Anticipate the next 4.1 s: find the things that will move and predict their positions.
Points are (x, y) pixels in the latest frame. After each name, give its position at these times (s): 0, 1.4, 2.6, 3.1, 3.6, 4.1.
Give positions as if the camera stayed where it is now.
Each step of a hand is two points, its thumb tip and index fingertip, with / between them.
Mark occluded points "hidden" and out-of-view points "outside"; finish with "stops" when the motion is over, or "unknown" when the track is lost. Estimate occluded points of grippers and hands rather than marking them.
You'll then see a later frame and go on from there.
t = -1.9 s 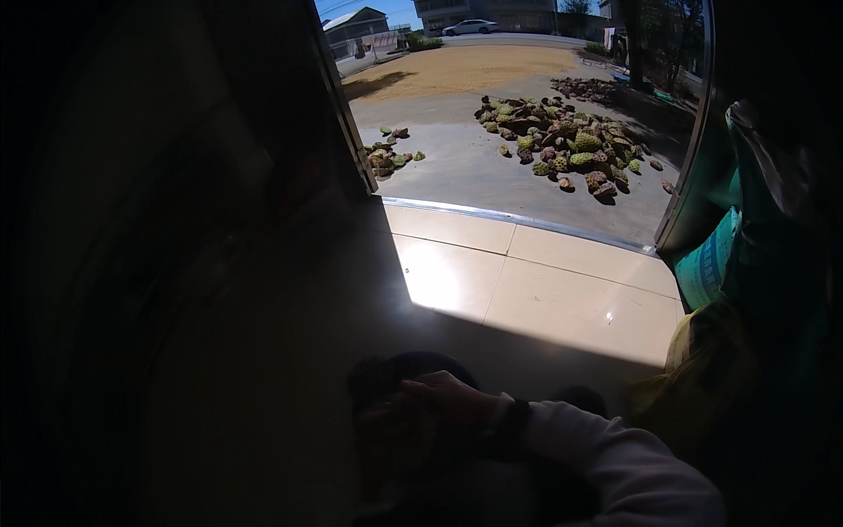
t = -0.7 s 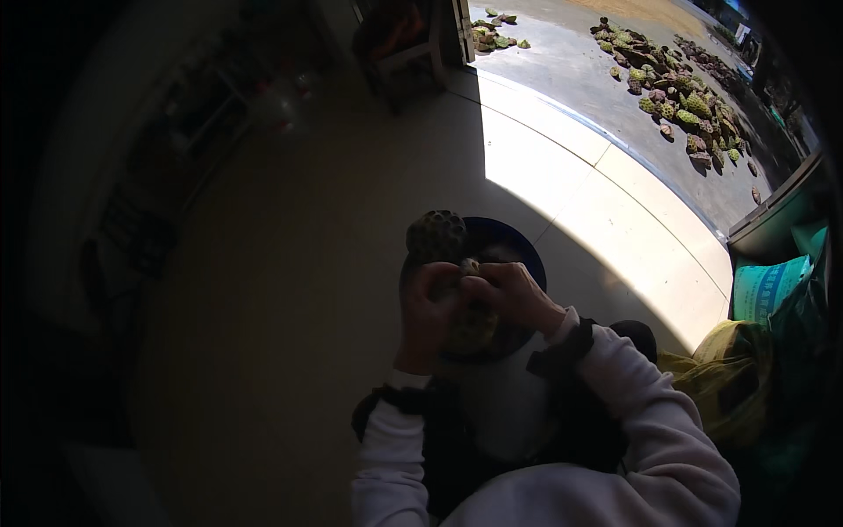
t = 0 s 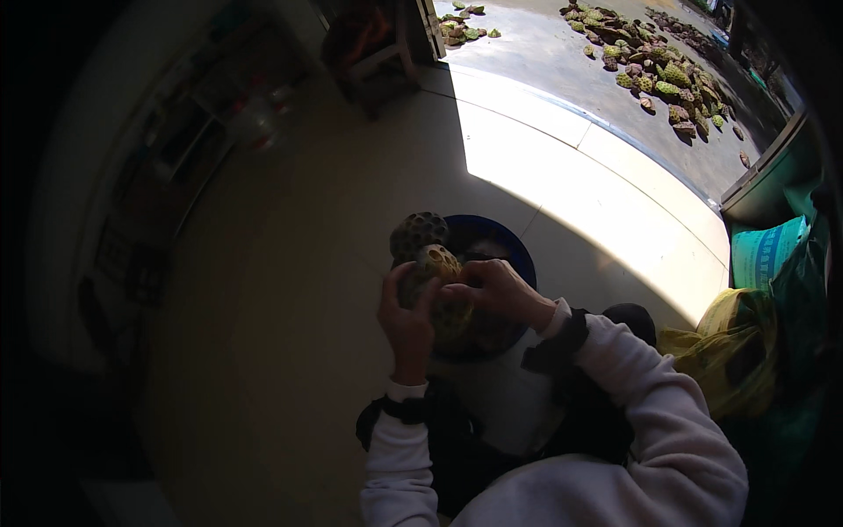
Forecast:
large yellow-brown lotus seed pod: (441, 290) (434, 257) hidden hidden (396, 239) (398, 241)
left hand: (434, 282)/(414, 265) (448, 291)/(401, 268) (371, 307)/(352, 264) (381, 307)/(361, 260) (387, 307)/(366, 257) (390, 310)/(369, 258)
right hand: (445, 290)/(464, 289) (412, 293)/(399, 272) (421, 257)/(421, 256) (420, 264)/(419, 263) (433, 269)/(433, 262) (435, 267)/(436, 262)

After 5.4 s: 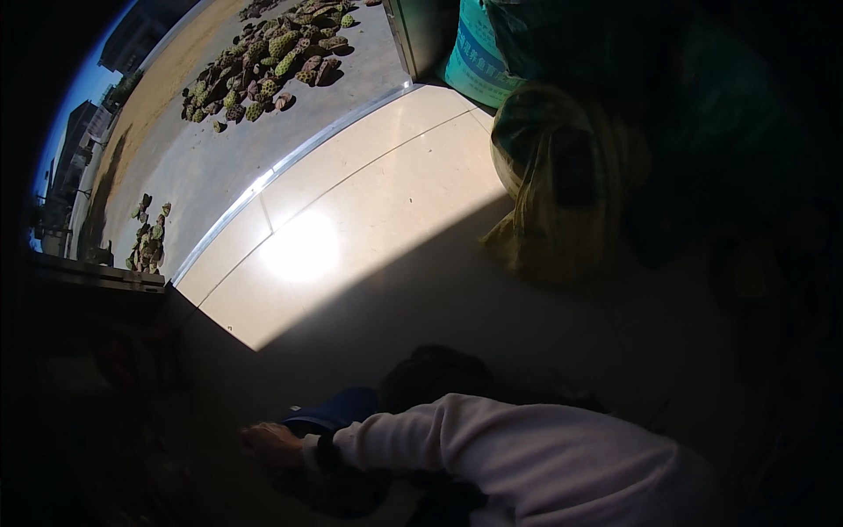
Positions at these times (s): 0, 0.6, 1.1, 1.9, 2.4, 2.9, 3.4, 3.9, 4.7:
large yellow-brown lotus seed pod: hidden hidden hidden (306, 499) (319, 506) (322, 520) (325, 508) (327, 519) (327, 516)
right hand: (246, 451)/(248, 446) (251, 463)/(251, 462) (251, 466)/(252, 459) (285, 483)/(291, 475) (310, 498)/(309, 475) (304, 512)/(306, 508) (301, 499)/(306, 482) (302, 513)/(308, 508) (303, 505)/(306, 504)

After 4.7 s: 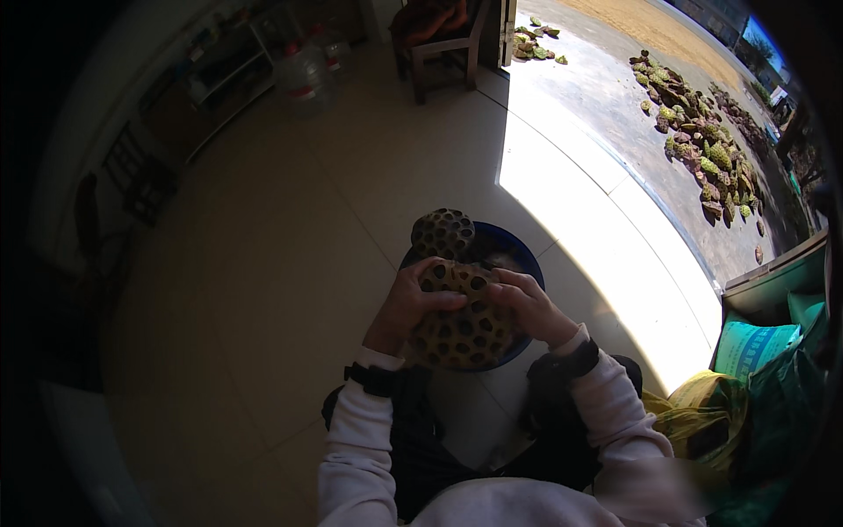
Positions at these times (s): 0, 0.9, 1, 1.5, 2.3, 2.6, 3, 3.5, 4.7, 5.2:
large yellow-brown lotus seed pod: (462, 314) (465, 309) (466, 308) (463, 304) (465, 296) (474, 291) (475, 295) (468, 293) (470, 303) (470, 294)
left hand: (461, 300)/(457, 270) (464, 288)/(457, 259) (463, 287)/(461, 259) (480, 292)/(473, 263) (459, 273)/(451, 258) (476, 294)/(467, 270) (466, 277)/(457, 259) (469, 281)/(450, 257) (470, 285)/(461, 263) (475, 291)/(474, 268)
right hand: (492, 288)/(473, 285) (479, 283)/(491, 292) (480, 283)/(489, 293) (487, 265)/(483, 280) (495, 265)/(486, 281) (493, 267)/(487, 283) (491, 271)/(490, 286) (484, 274)/(485, 286) (477, 279)/(484, 283) (490, 267)/(482, 283)

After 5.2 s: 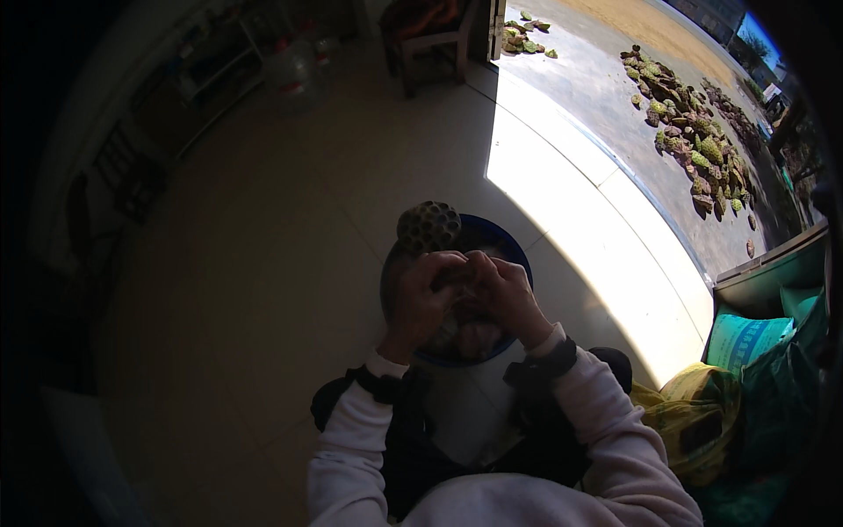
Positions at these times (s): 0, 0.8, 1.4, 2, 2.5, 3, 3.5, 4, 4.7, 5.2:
left hand: (461, 284)/(459, 261) (450, 274)/(440, 251) (448, 276)/(437, 252) (442, 270)/(431, 246) (457, 287)/(446, 257) (457, 287)/(450, 262) (452, 280)/(443, 261) (457, 284)/(448, 261) (450, 279)/(438, 256) (466, 289)/(456, 261)
right hand: (476, 260)/(469, 276) (481, 251)/(472, 247) (465, 272)/(482, 269) (467, 273)/(478, 269) (485, 252)/(479, 259) (492, 247)/(489, 251) (492, 248)/(490, 262) (479, 270)/(479, 271) (501, 243)/(481, 260) (463, 270)/(468, 279)

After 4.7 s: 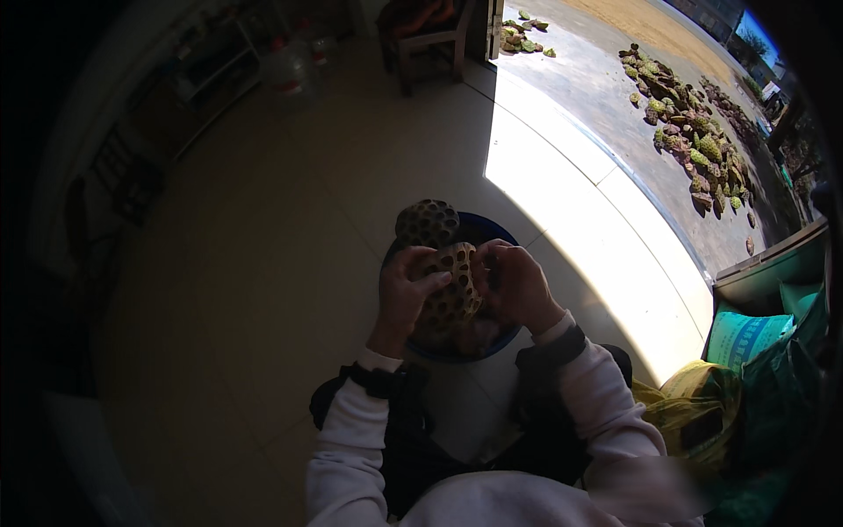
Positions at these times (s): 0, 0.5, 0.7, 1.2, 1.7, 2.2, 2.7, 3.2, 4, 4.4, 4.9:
left hand: (448, 276)/(436, 253) (464, 285)/(454, 258) (443, 268)/(431, 244) (447, 274)/(438, 249) (451, 287)/(449, 254) (443, 277)/(433, 249) (437, 274)/(433, 246) (430, 270)/(428, 244) (446, 271)/(429, 250) (456, 278)/(438, 253) (455, 273)/(439, 249)
right hand: (499, 239)/(479, 256) (462, 267)/(466, 276) (481, 249)/(473, 265) (480, 246)/(472, 252) (476, 252)/(457, 257) (459, 278)/(474, 274) (459, 274)/(471, 270) (462, 276)/(464, 273) (475, 255)/(468, 267) stops

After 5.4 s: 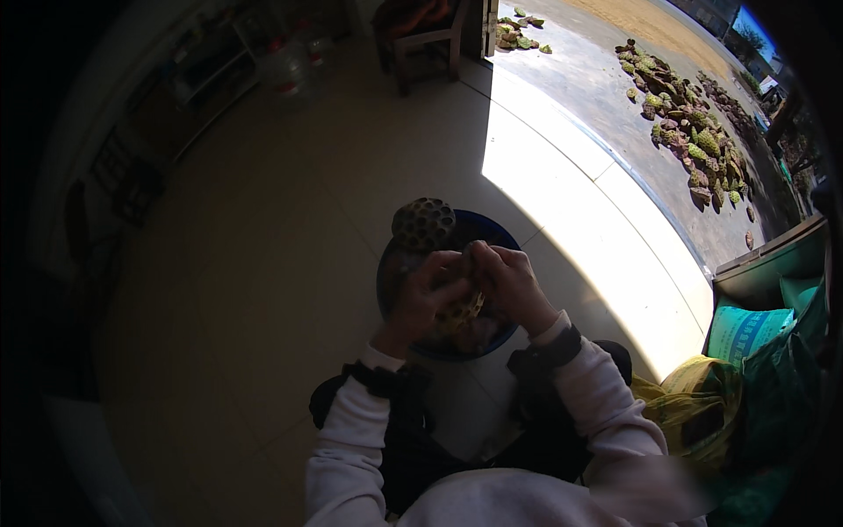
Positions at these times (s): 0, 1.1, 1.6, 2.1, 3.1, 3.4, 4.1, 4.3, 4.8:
large yellow-brown lotus seed pod: (457, 286) (446, 272) (450, 293) (448, 279) (415, 258) (438, 271) (447, 297) stops
left hand: (465, 283)/(463, 258) (449, 277)/(434, 245) (453, 288)/(445, 254) (435, 262)/(430, 243) (395, 242)/(385, 235) (428, 260)/(418, 243) (441, 274)/(444, 257) (436, 268)/(439, 251) (432, 260)/(435, 246)
right hand: (477, 246)/(468, 267) (490, 238)/(477, 254) (467, 257)/(467, 274) (495, 248)/(480, 249) (507, 229)/(500, 225) (500, 232)/(489, 237) (471, 248)/(469, 276) (477, 245)/(469, 272) (484, 241)/(476, 267)

